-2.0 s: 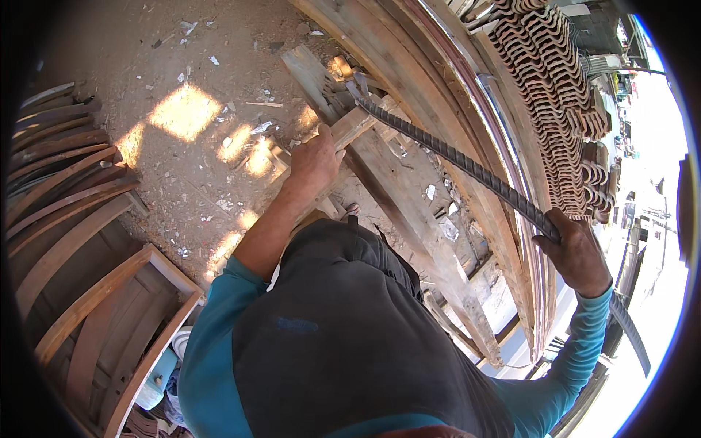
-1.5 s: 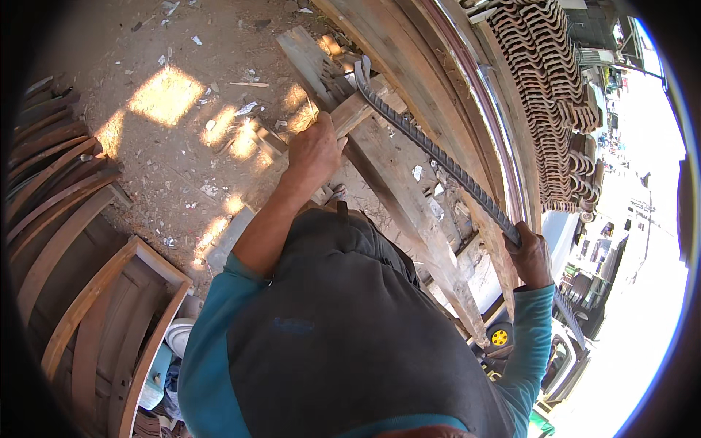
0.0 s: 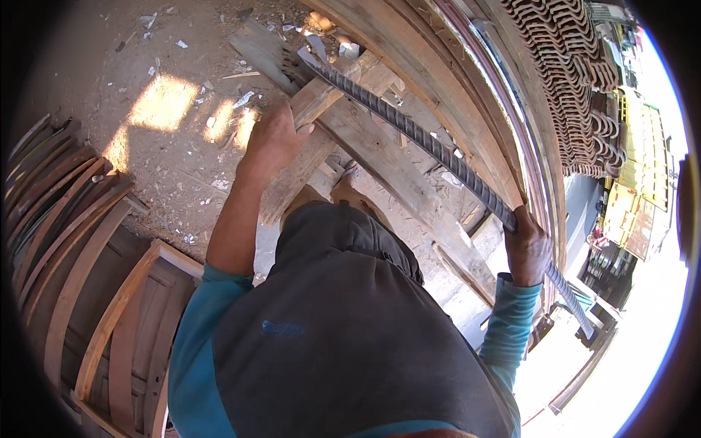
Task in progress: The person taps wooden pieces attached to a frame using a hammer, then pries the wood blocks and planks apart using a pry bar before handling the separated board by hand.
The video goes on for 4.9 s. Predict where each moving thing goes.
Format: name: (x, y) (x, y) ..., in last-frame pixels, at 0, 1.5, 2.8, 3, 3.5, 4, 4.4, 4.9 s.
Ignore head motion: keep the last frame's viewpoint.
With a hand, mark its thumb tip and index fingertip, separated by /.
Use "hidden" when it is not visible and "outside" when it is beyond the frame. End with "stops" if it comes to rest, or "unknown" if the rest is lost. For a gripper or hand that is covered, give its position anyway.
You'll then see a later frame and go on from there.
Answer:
ribbed steel pry bar: (444, 157) (420, 166) (408, 223) (423, 225) (467, 210) (460, 191) (465, 190) (507, 228)
short wooden block: (318, 96) (328, 91) (429, 219) (434, 216) (453, 165) (443, 135) (446, 180) (462, 166)
left hand: (310, 124)/(286, 105) (312, 123)/(297, 105) (408, 234)/(404, 204) (413, 233)/(412, 199) (430, 205)/(426, 161) (424, 181)/(412, 140) (419, 199)/(420, 161) (443, 197)/(440, 157)
right hand: (514, 214)/(520, 216) (460, 247)/(467, 250) (432, 271)/(438, 262) (450, 272)/(456, 256) (515, 273)/(523, 250) (509, 252)/(518, 229) (495, 232)/(502, 210) (506, 243)/(521, 235)

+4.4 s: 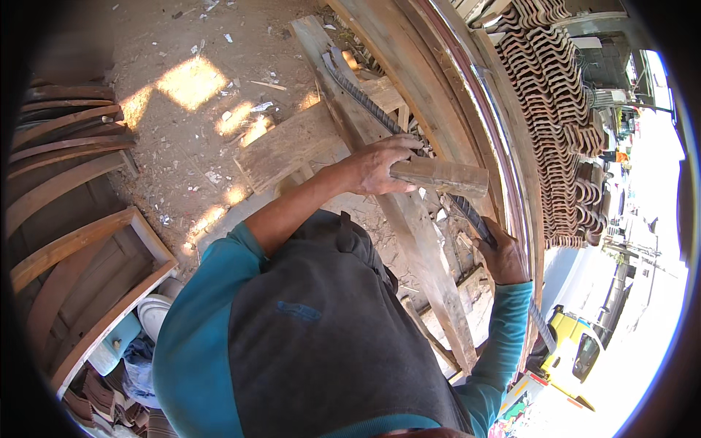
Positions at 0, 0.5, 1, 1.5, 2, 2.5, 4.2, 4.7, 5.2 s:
ribbed steel pry bar: (451, 197) (488, 242) (444, 216) (440, 201) (448, 202) (423, 166) hidden hidden outside
short wooden block: (436, 176) (451, 171) (459, 180) (460, 171) (459, 175) (437, 192) (431, 200) (423, 198) (333, 90)
left hand: (409, 190)/(415, 158) (432, 191)/(433, 160) (439, 201)/(433, 172) (447, 198)/(437, 170) (442, 197)/(431, 167) (409, 210)/(399, 190) (413, 211)/(410, 189) (407, 212)/(407, 190) (325, 127)/(311, 103)
right hand: (477, 241)/(485, 219) (486, 259)/(501, 254) (475, 271)/(489, 270) (477, 264)/(493, 266) (447, 252)/(450, 242) (502, 238)/(489, 229) unknown

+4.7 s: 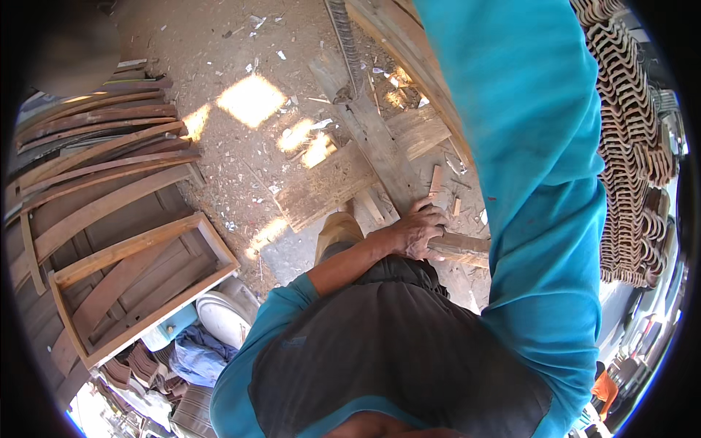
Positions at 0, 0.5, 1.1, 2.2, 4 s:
ribbed steel pry bar: hidden outside (528, 153) (497, 187) (494, 213)
short wooden block: (457, 247) (359, 134) (364, 149) (374, 143) (358, 135)
left hand: (437, 262)/(442, 236) (353, 174)/(336, 149) (336, 161)/(351, 166) (346, 147)/(363, 154) (328, 136)/(344, 145)

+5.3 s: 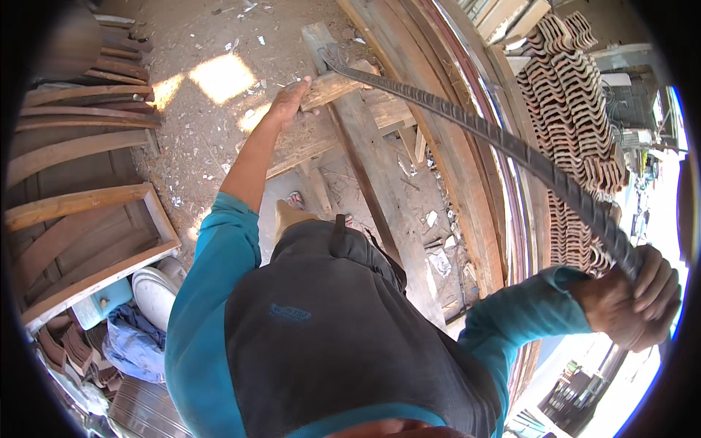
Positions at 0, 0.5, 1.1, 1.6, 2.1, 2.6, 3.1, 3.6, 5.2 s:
ribbed steel pry bar: (515, 149) (497, 167) (496, 216) (633, 268) (524, 116) (497, 140) (545, 191) (599, 275) (480, 212)
short wooden block: (336, 85) (333, 86) (324, 88) (326, 79) (333, 76) (334, 77) (323, 77) (309, 69) (332, 73)
left hand: (307, 74)/(315, 87) (308, 79)/(314, 90) (305, 79)/(312, 93) (313, 82)/(307, 79) (323, 103)/(309, 83) (325, 104)/(309, 86) (313, 110)/(298, 91) (304, 88)/(302, 79) (321, 92)/(305, 75)

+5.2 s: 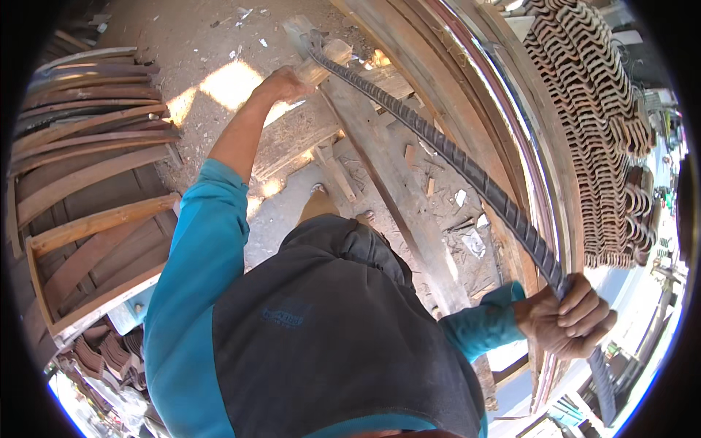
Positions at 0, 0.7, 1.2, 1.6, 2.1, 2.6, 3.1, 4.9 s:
ribbed steel pry bar: (476, 178) (490, 131) (509, 103) (442, 170) (492, 231) (543, 309) (551, 322) (536, 286)
short wooden block: (322, 64) (318, 66) (309, 65) (323, 67) (310, 71) stops
left hand: (314, 84)/(297, 70) (309, 96)/(298, 84) (297, 95)/(284, 86) (312, 97)/(298, 86) (475, 264)/(531, 225) (492, 284)/(515, 259) (495, 281)/(517, 257) (492, 279)/(513, 245)
right hand: (606, 331)/(582, 337) (661, 314)/(644, 311) unknown

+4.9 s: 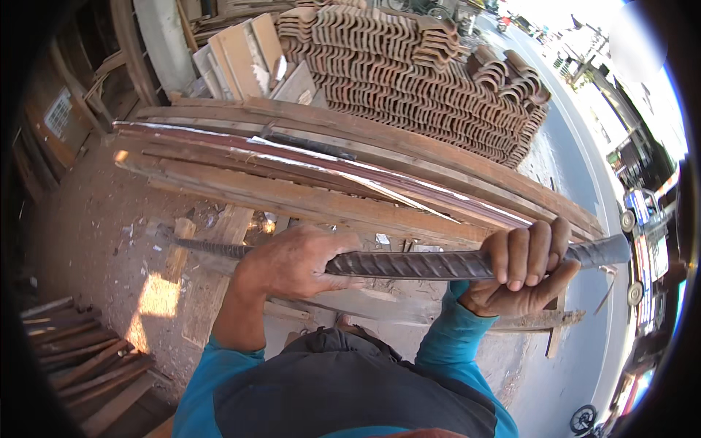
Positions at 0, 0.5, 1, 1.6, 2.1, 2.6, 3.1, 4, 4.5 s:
ribbed steel pry bar: (367, 264) (313, 239) (321, 240) (320, 251) (396, 274) (316, 256) (307, 264) (320, 276) (312, 284)
left hand: (353, 289)/(350, 252) (394, 271)/(395, 234) (381, 281)/(372, 250) (391, 278)/(385, 256) (390, 289)/(385, 259) (396, 300)/(391, 280) (390, 303)/(384, 279) (391, 313)/(389, 293) (381, 316)/(392, 283)

